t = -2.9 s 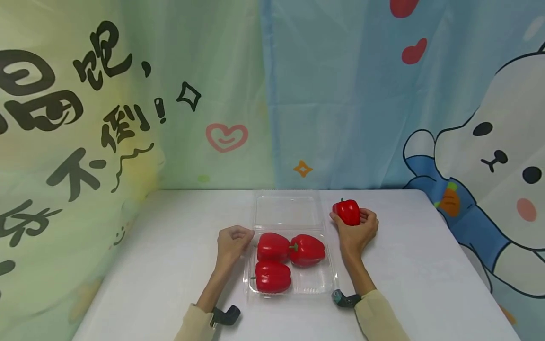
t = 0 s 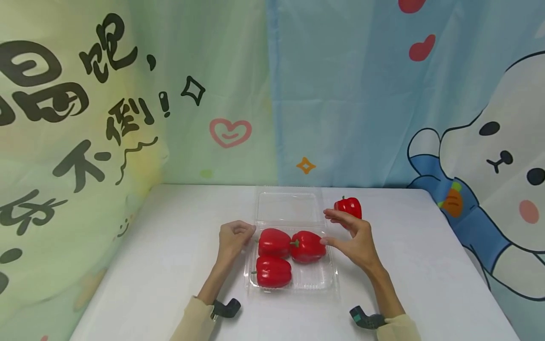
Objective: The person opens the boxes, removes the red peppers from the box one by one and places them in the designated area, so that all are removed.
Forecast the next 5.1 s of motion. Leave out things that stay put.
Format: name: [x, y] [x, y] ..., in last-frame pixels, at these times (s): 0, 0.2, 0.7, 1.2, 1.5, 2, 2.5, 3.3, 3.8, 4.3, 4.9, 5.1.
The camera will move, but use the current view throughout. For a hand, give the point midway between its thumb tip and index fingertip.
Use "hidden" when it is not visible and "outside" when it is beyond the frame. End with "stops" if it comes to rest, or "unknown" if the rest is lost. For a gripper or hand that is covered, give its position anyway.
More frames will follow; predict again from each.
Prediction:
right hand: [330, 223] [328, 225] [323, 231] [319, 235] [317, 237] stops

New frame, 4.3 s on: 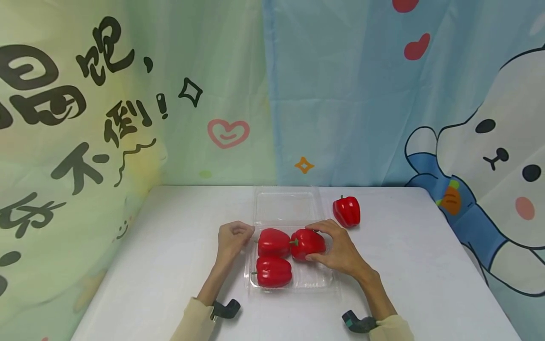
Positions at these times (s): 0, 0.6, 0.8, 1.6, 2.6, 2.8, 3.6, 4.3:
red bell pepper: [307, 244] [308, 242] [309, 241] [313, 236] [319, 230] [321, 229] [329, 225] [336, 223]
right hand: [312, 240] [312, 238] [312, 237] [316, 233] [322, 226] [324, 226] [333, 221] [338, 219]

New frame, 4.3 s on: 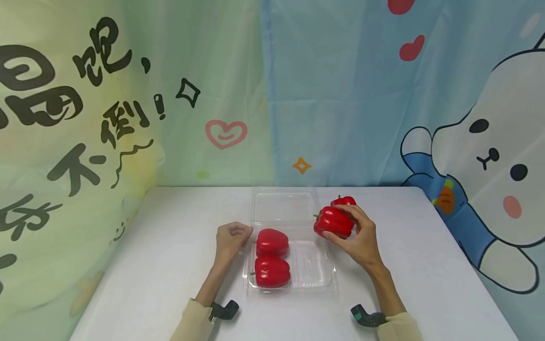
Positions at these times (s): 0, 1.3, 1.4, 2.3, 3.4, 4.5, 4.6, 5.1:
red bell pepper: [334, 223] [341, 220] [342, 218] [346, 216] [351, 214] [360, 212] stops
right hand: [336, 218] [343, 214] [344, 214] [349, 211] [354, 210] [363, 206] stops

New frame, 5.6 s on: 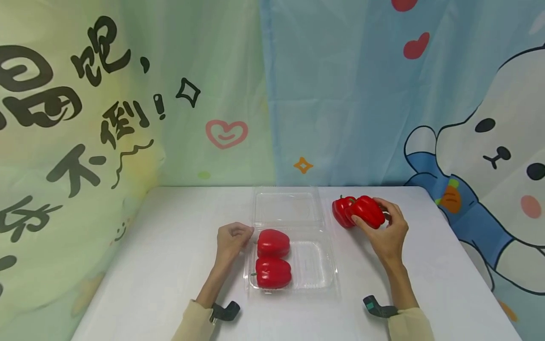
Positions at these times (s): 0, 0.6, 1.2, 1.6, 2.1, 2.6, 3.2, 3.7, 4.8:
red bell pepper: [367, 212] [372, 212] [376, 212] stops
right hand: [370, 207] [376, 206] [381, 205] [384, 204] stops

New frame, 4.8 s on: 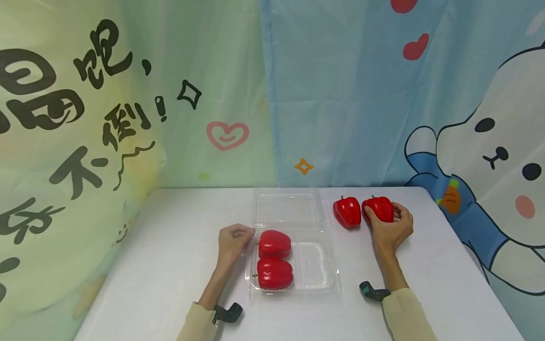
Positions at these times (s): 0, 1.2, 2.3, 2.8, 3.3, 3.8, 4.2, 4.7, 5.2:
right hand: [386, 203] [385, 206] [387, 205] [388, 204] [394, 202] [391, 196] [364, 201] [332, 218] [306, 238]

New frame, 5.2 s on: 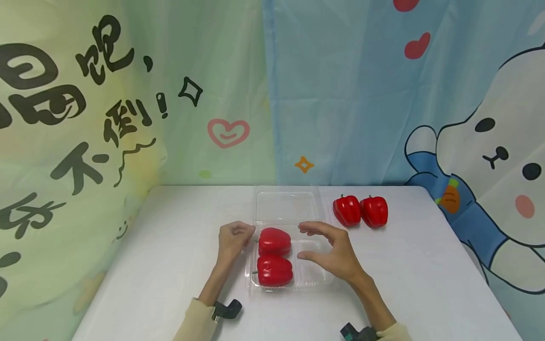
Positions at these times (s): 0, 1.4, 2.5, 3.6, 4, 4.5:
right hand: [306, 236] [287, 262] [285, 267] [287, 266] stops

